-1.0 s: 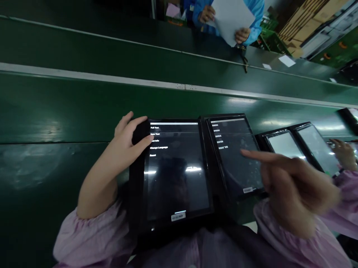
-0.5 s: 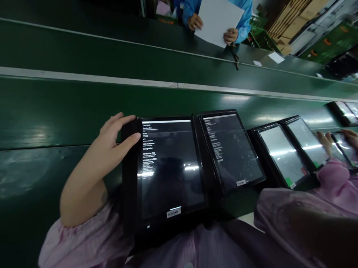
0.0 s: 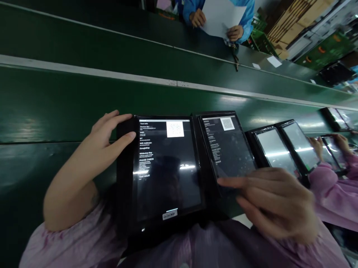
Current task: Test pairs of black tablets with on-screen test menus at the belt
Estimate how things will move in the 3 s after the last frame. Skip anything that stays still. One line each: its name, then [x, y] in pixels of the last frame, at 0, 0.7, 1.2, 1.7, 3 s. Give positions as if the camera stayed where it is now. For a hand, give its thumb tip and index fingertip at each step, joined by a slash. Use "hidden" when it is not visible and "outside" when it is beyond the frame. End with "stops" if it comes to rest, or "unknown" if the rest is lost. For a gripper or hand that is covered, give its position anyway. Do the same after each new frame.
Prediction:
left hand: [135, 132]/[129, 116] [138, 137]/[130, 115] [144, 131]/[128, 110] [140, 125]/[135, 110] [139, 135]/[127, 105]
right hand: [232, 188]/[239, 205] [241, 161]/[235, 173] [225, 131]/[220, 141] [234, 133]/[227, 142] [261, 138]/[258, 162]

